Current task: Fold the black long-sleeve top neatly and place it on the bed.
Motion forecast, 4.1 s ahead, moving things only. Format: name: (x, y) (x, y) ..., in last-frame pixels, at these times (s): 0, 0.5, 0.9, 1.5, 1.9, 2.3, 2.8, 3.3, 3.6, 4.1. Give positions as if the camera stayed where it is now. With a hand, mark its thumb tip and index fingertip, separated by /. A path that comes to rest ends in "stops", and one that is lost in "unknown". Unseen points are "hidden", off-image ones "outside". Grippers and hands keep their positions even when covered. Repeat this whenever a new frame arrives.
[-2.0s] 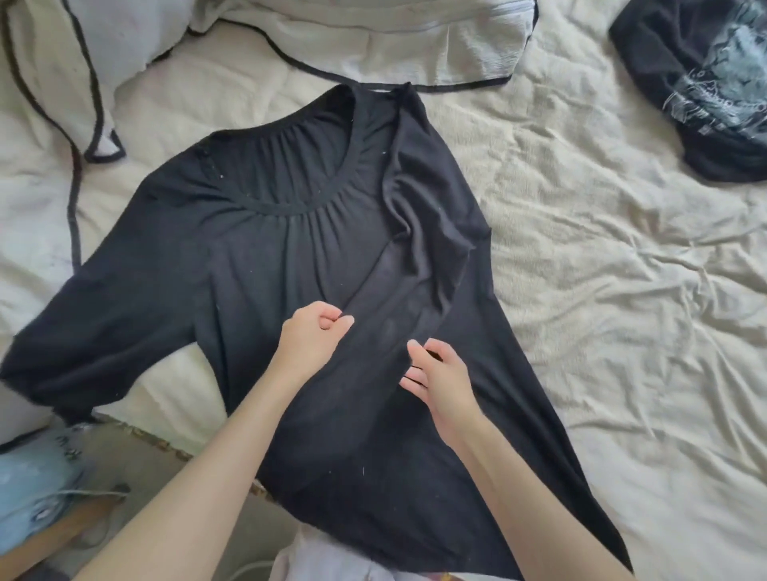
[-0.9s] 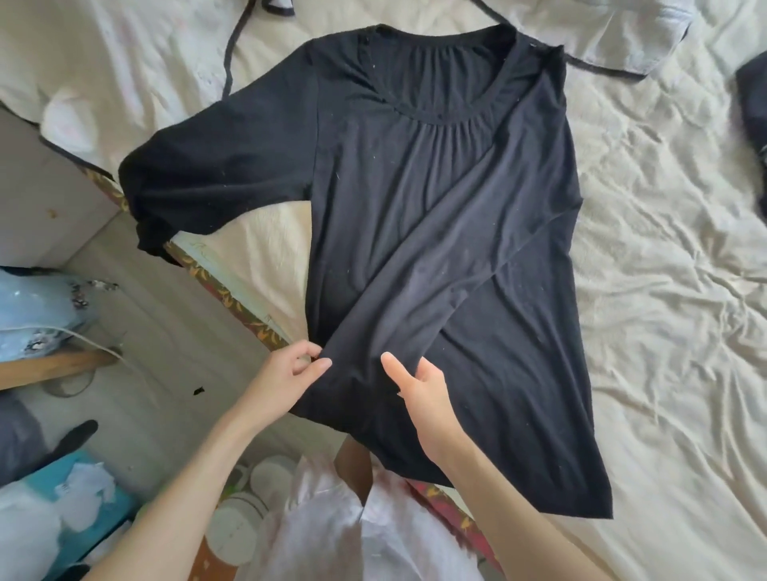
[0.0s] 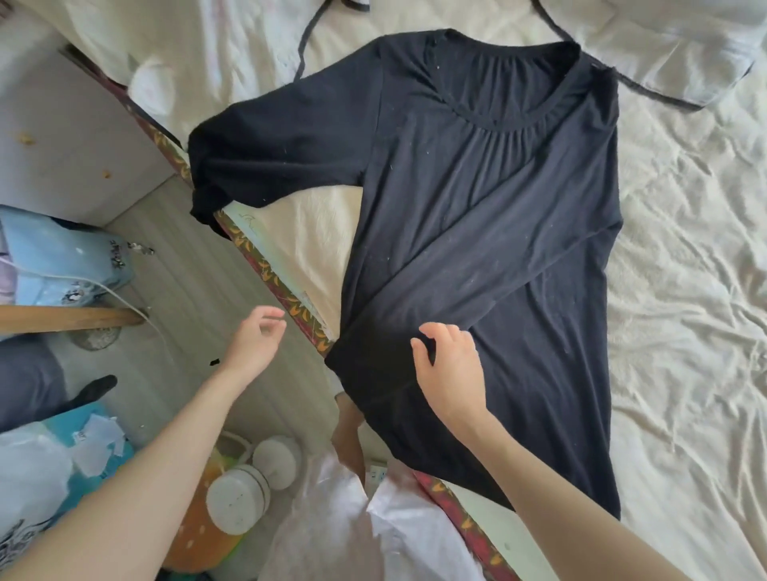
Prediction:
black long-sleeve top: (479, 264) (467, 237) (455, 228) (449, 233) (485, 272) (488, 272) (481, 272) (481, 267) (474, 264) (478, 261)
left hand: (279, 320)/(284, 311) (203, 144)/(197, 125) (210, 166)/(209, 161) (274, 149)/(257, 156) (429, 234)/(442, 208) (335, 233)/(334, 221) (541, 359)/(571, 341) (463, 298)/(462, 309) (485, 291)/(485, 300) (478, 333)/(470, 336)
right hand: (417, 336)/(420, 327) (353, 251)/(377, 207) (355, 252)/(378, 208) (376, 265)/(394, 221) (471, 343)/(492, 306) (476, 358)/(493, 320) (593, 346)/(569, 346) (555, 348)/(550, 346) (606, 360)/(591, 347) (575, 358)/(587, 376)

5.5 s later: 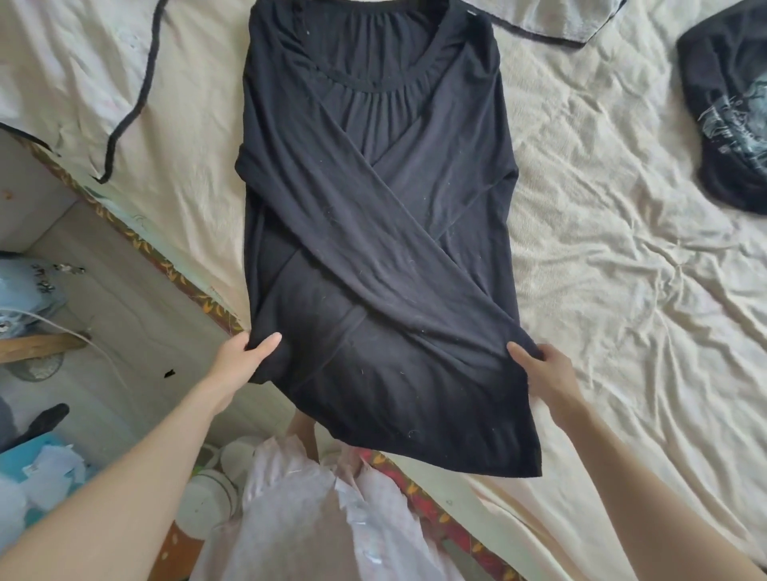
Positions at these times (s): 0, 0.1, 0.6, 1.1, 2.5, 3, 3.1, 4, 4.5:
black long-sleeve top: (383, 240) (382, 241) (381, 242) (384, 146) (381, 147) (382, 134) (382, 125) (374, 132) (381, 150)
left hand: (278, 333)/(267, 332) (272, 354)/(265, 357) (236, 358)/(239, 358) (210, 137)/(209, 145) (294, 56)/(293, 14) outside outside (244, 162)/(234, 171) (226, 216)/(222, 247)
right hand: (510, 341)/(517, 357) (513, 356)/(524, 377) (526, 357)/(521, 378) (539, 183)/(540, 193) (512, 76)/(517, 80) (535, 39)/(533, 33) (532, 20)/(532, 13) (501, 211)/(499, 231) (520, 253)/(515, 258)

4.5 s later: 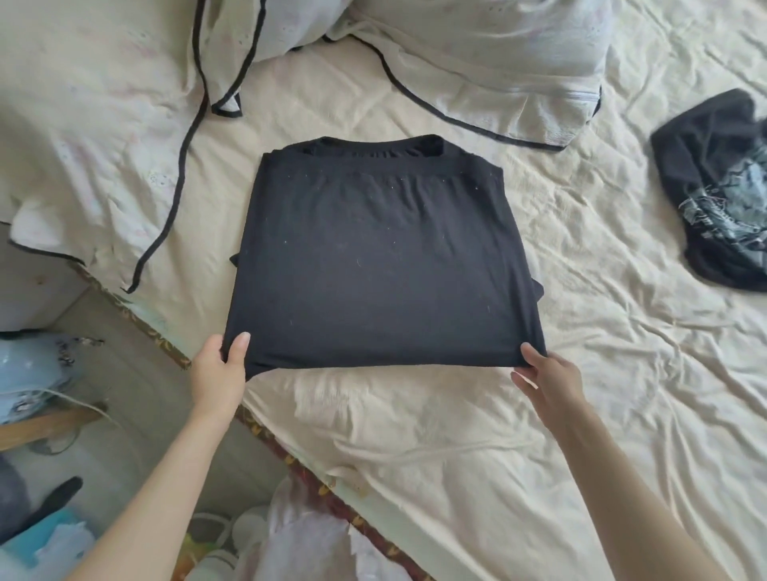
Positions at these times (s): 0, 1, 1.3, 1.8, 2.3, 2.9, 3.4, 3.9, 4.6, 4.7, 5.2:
black long-sleeve top: (383, 261) (438, 293) (449, 289) (450, 292) (448, 307) (449, 318) (462, 359) (553, 462) outside outside outside
left hand: (244, 331)/(240, 358) (433, 328)/(423, 326) (505, 391)/(505, 360) (445, 436)/(455, 408) (426, 241)/(433, 203) (439, 200)/(451, 184) (423, 266)/(434, 251) (548, 383)/(561, 370) outside outside outside
right hand: (520, 348)/(516, 352) (506, 358)/(479, 354) (548, 363)/(517, 364) (538, 391)/(538, 402) (494, 382)/(480, 384) (499, 387)/(500, 382) (576, 420)/(575, 420) outside outside outside outside

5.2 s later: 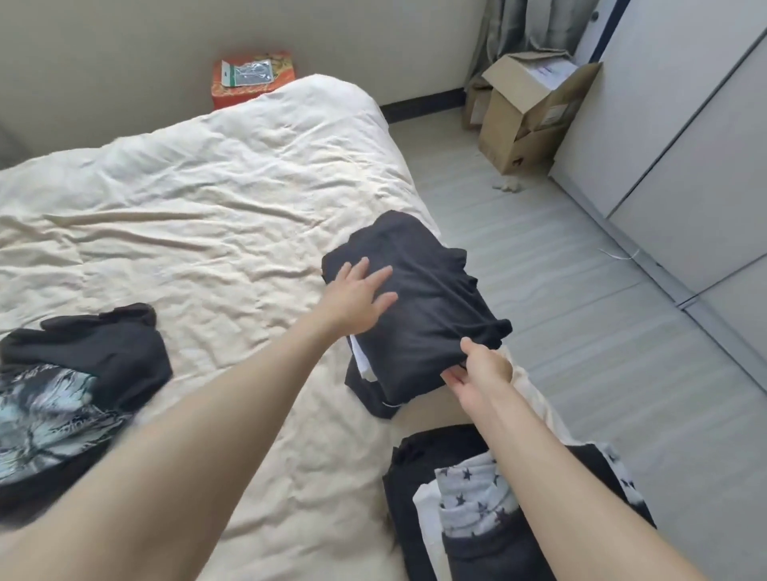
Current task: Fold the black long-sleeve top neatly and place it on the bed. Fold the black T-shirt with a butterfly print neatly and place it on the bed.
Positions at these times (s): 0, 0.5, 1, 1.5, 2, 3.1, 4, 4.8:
black long-sleeve top: (416, 305) (405, 291) stops
black butterfly-print T-shirt: (66, 395) (66, 395) (66, 395) (66, 395) (22, 448) outside outside outside
left hand: (392, 293)/(387, 264) (391, 356)/(394, 317) outside/(164, 521) outside outside outside outside outside
right hand: (459, 341)/(463, 339) (433, 353)/(436, 319) (253, 519)/(249, 471) (54, 494)/(38, 453) (25, 516)/(36, 522) outside outside outside

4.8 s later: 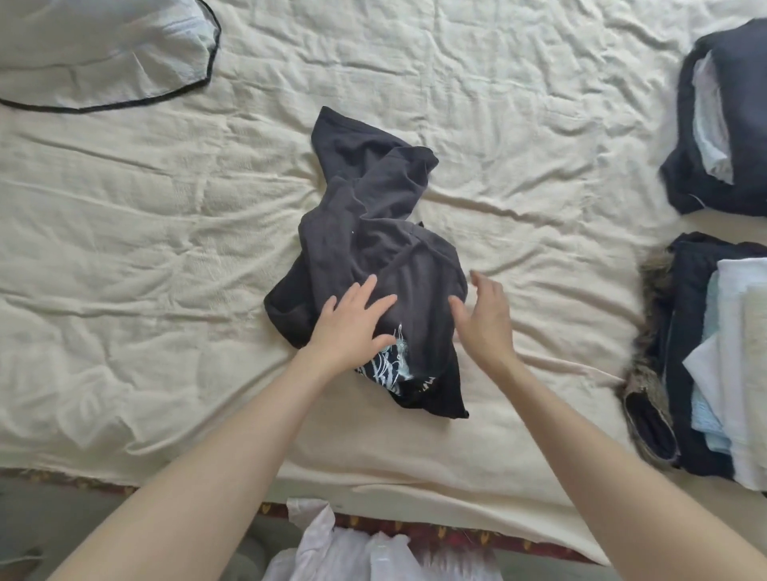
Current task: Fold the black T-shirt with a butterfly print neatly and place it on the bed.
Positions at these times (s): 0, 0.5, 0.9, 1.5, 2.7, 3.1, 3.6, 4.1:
black butterfly-print T-shirt: (374, 270) (358, 266) (353, 270) (317, 381) hidden hidden hidden hidden
left hand: (391, 332)/(392, 287) (319, 339)/(327, 339) (330, 333)/(336, 324) (267, 303)/(281, 319) unknown
right hand: (454, 294)/(469, 272) (394, 337)/(393, 327) (385, 360)/(376, 347) (314, 297)/(265, 224) unknown

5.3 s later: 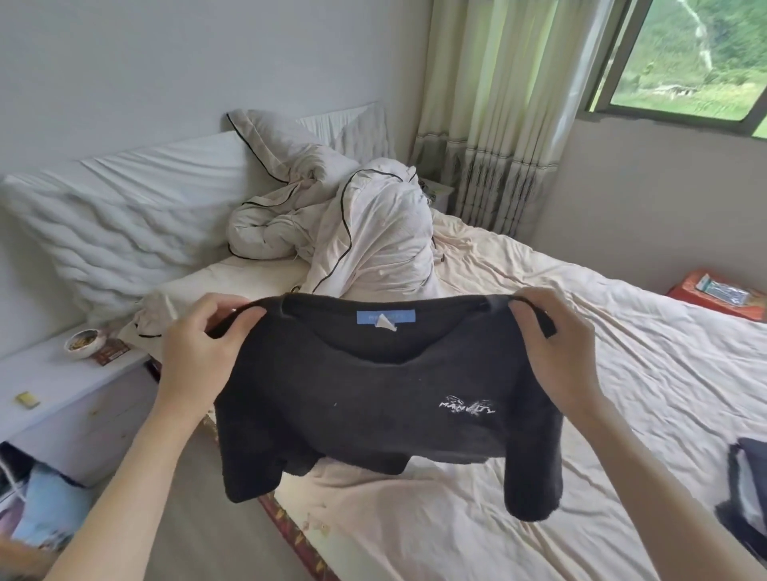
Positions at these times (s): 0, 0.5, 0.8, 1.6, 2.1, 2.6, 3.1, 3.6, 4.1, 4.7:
black butterfly-print T-shirt: (386, 401) (372, 431) (355, 417) (342, 425) (335, 441) (347, 457) (347, 457) (347, 434) (340, 432) (347, 424)
left hand: (261, 308)/(258, 306) (256, 303)/(247, 300) (256, 297)/(246, 302) (292, 323)/(289, 326) (301, 339)/(294, 341) (300, 385)/(300, 371) (274, 445)/(259, 440) (279, 523)/(274, 525) (226, 527)/(219, 537) (314, 468)/(310, 454)
right hand: (514, 302)/(507, 302) (508, 300)/(501, 298) (425, 277)/(423, 280) (377, 313)/(379, 318) (377, 329)/(383, 331) (371, 392)/(373, 380) (417, 445)/(429, 427) (438, 492)/(441, 502) (458, 475)/(460, 492) (441, 441)/(447, 445)

